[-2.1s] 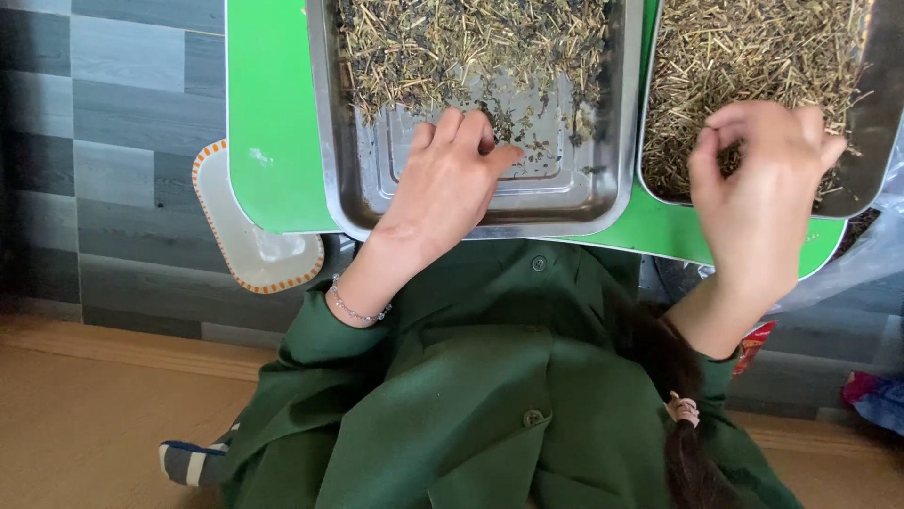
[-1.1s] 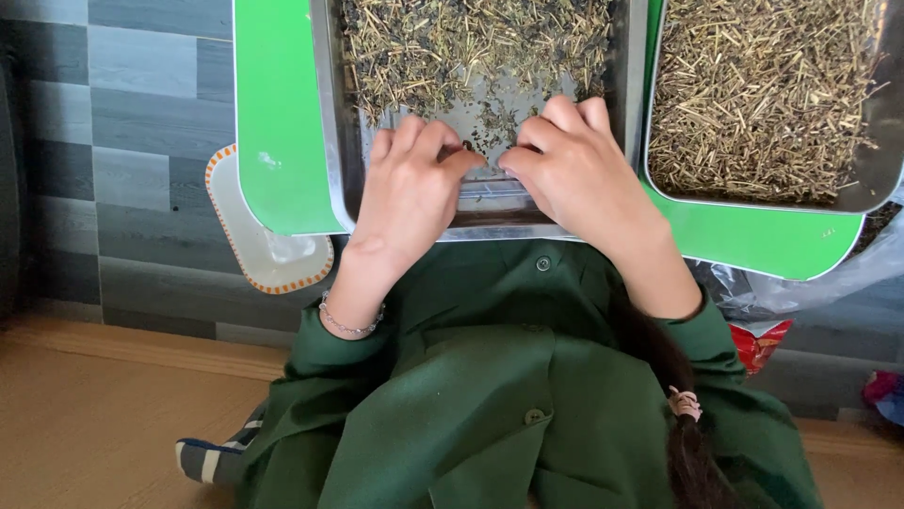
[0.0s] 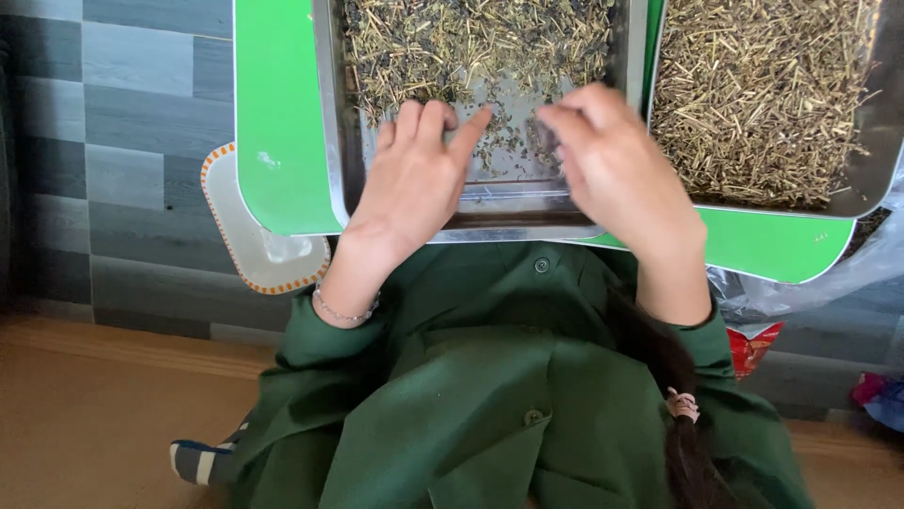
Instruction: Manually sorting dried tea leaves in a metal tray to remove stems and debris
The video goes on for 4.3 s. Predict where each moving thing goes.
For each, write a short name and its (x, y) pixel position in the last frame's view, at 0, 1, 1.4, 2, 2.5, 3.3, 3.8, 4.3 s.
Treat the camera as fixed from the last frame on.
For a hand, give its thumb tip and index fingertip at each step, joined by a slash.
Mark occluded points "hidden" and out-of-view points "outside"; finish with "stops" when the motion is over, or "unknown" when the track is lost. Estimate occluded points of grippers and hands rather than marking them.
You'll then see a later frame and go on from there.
left hand: (451, 153)/(481, 108) (460, 173)/(515, 133) (465, 166)/(496, 137) (487, 172)/(511, 141) (490, 159)/(540, 129) (497, 161)/(519, 141) (496, 166)/(513, 139) (499, 164)/(512, 145)
right hand: (562, 142)/(540, 110) (616, 98)/(561, 64) (609, 113)/(573, 89) (588, 132)/(554, 113) (588, 156)/(575, 139) (595, 153)/(588, 155) (550, 185)/(545, 178) (559, 134)/(570, 151)

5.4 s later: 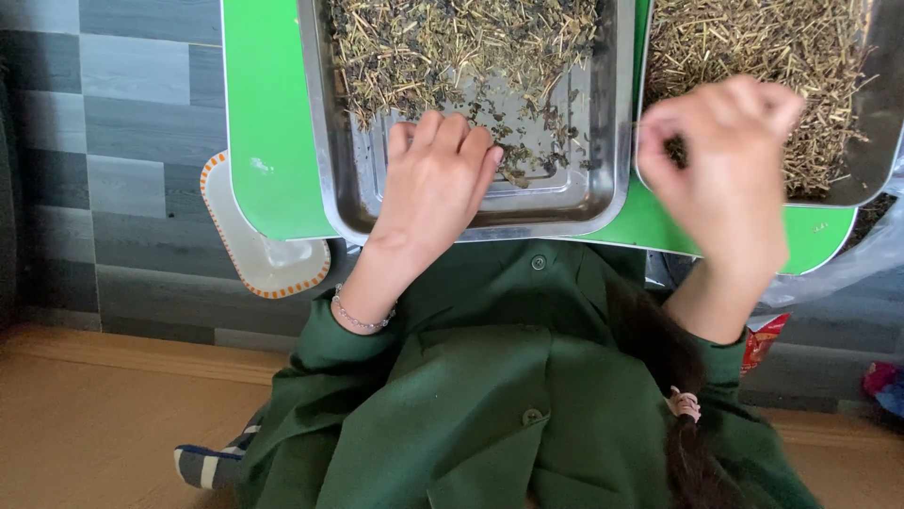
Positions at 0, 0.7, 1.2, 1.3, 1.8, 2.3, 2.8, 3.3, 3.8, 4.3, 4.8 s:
small dried tea stem: hidden hidden hidden hidden hidden hidden (505, 162) (522, 165) (524, 165) hidden hidden
left hand: (495, 148)/(476, 149) (470, 160)/(489, 161) (507, 164)/(500, 166) (507, 161)/(500, 166) (481, 145)/(478, 152) (483, 155)/(478, 161) (505, 158)/(491, 160) (521, 166)/(510, 169) (522, 168)/(507, 170) (543, 171)/(522, 165) (500, 185)/(531, 170)
right hand: (640, 124)/(647, 129) (532, 144)/(543, 147) (527, 153)/(541, 164) (527, 150)/(544, 165) (572, 115)/(571, 121) (584, 134)/(593, 130) (554, 141)/(564, 153) (527, 164)/(530, 165) (528, 163)/(535, 162) (586, 145)/(584, 156) (686, 107)/(686, 103)

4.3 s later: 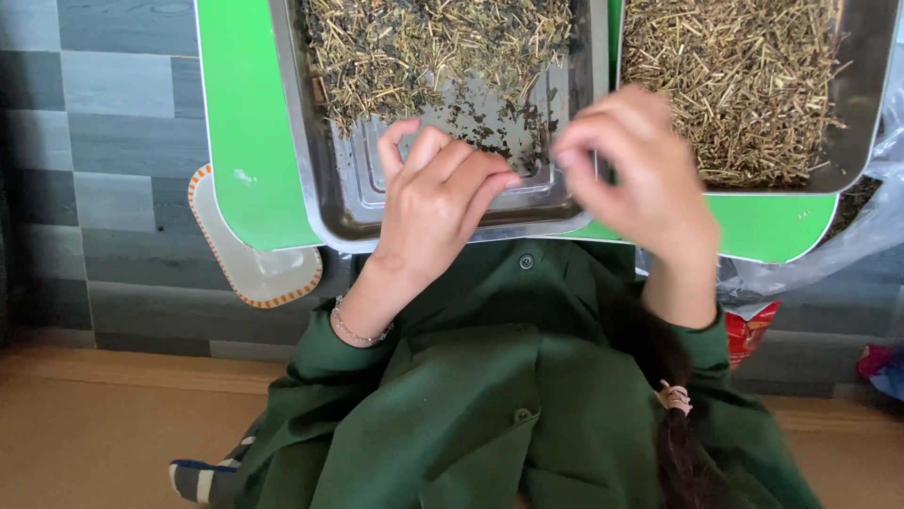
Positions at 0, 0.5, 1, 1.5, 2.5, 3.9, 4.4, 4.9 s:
small dried tea stem: hidden hidden hidden (529, 165) (521, 173) hidden (532, 177) (651, 126)
left hand: (522, 173)/(501, 168) (483, 187)/(514, 172) (455, 162)/(478, 156) (532, 174)/(517, 163) (503, 176)/(511, 183) (503, 167)/(497, 165) (537, 188)/(522, 180) (509, 174)/(493, 149)
right hand: (564, 145)/(563, 156) (661, 104)/(661, 100) (544, 149)/(557, 158) (529, 164)/(538, 159) (523, 167)/(530, 171) (554, 142)/(564, 160) (529, 174)/(539, 162) (657, 121)/(655, 121)

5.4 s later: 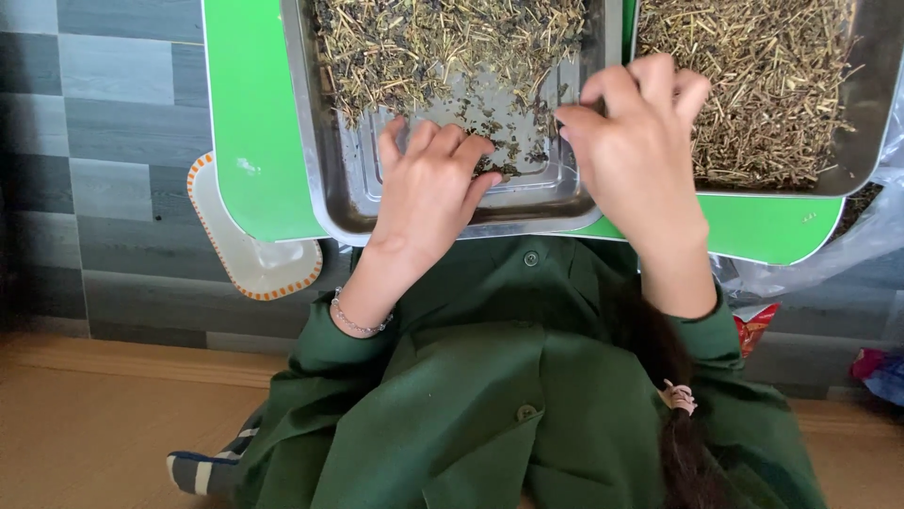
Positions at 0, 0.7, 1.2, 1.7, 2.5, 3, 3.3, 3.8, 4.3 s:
right hand: (568, 111)/(569, 118) (568, 127)/(568, 115) (589, 120)/(579, 127) (564, 123)/(574, 133) (712, 101)/(708, 95) (600, 86)/(597, 75) (544, 95)/(546, 96) (568, 109)/(574, 107) (553, 106)/(563, 105)

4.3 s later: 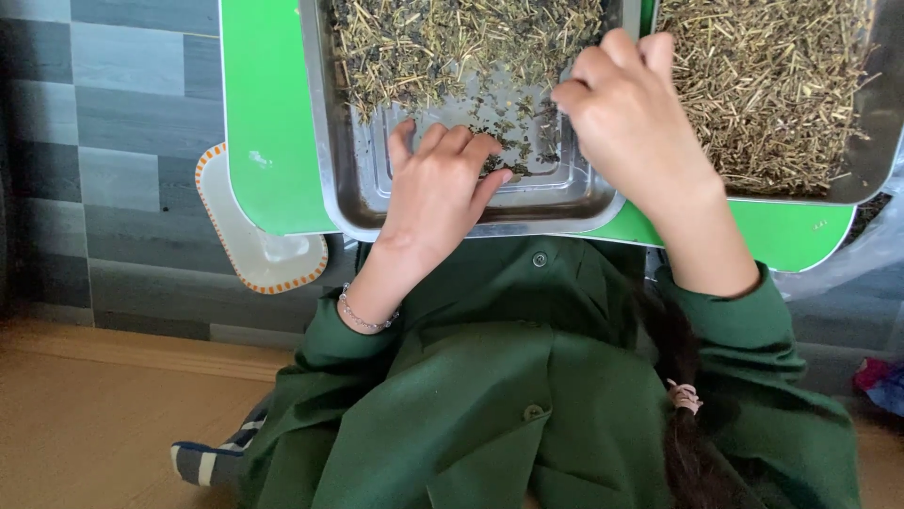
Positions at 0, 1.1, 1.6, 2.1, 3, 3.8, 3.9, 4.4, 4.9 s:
left hand: (505, 173)/(493, 151) (505, 173)/(494, 153) (507, 172)/(495, 154) (505, 173)/(493, 155) (507, 174)/(494, 153) (507, 175)/(494, 153) (506, 175)/(495, 153) (507, 173)/(507, 153) (487, 158)/(508, 144)
right hand: (571, 105)/(581, 104) (628, 85)/(623, 117) (612, 100)/(621, 93) (604, 99)/(599, 108) (576, 94)/(588, 104) (568, 121)/(581, 126) (599, 132)/(616, 134) (690, 115)/(709, 105) (552, 125)/(548, 115)

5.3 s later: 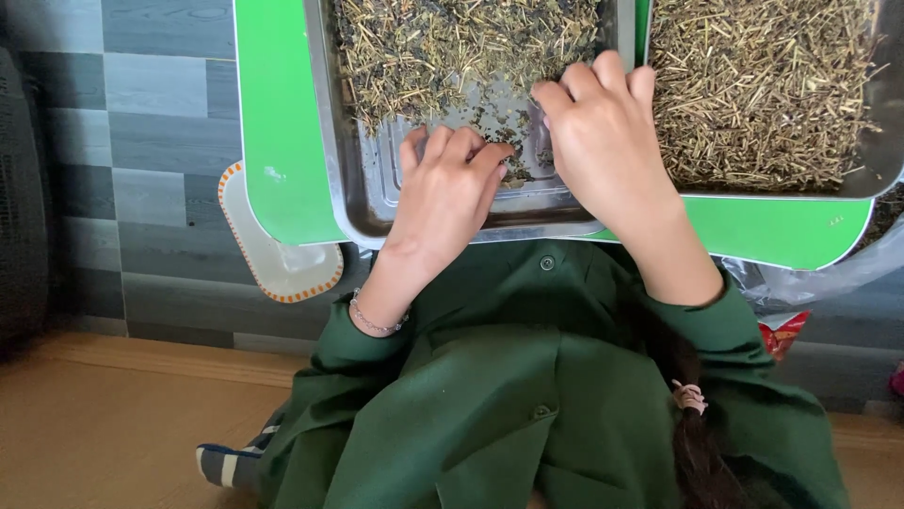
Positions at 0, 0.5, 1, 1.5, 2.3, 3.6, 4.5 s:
right hand: (556, 106)/(547, 98) (568, 101)/(565, 100) (575, 112)/(576, 124) (563, 114)/(577, 120) (561, 122)/(566, 134) (582, 114)/(591, 109) (681, 111)/(679, 116)

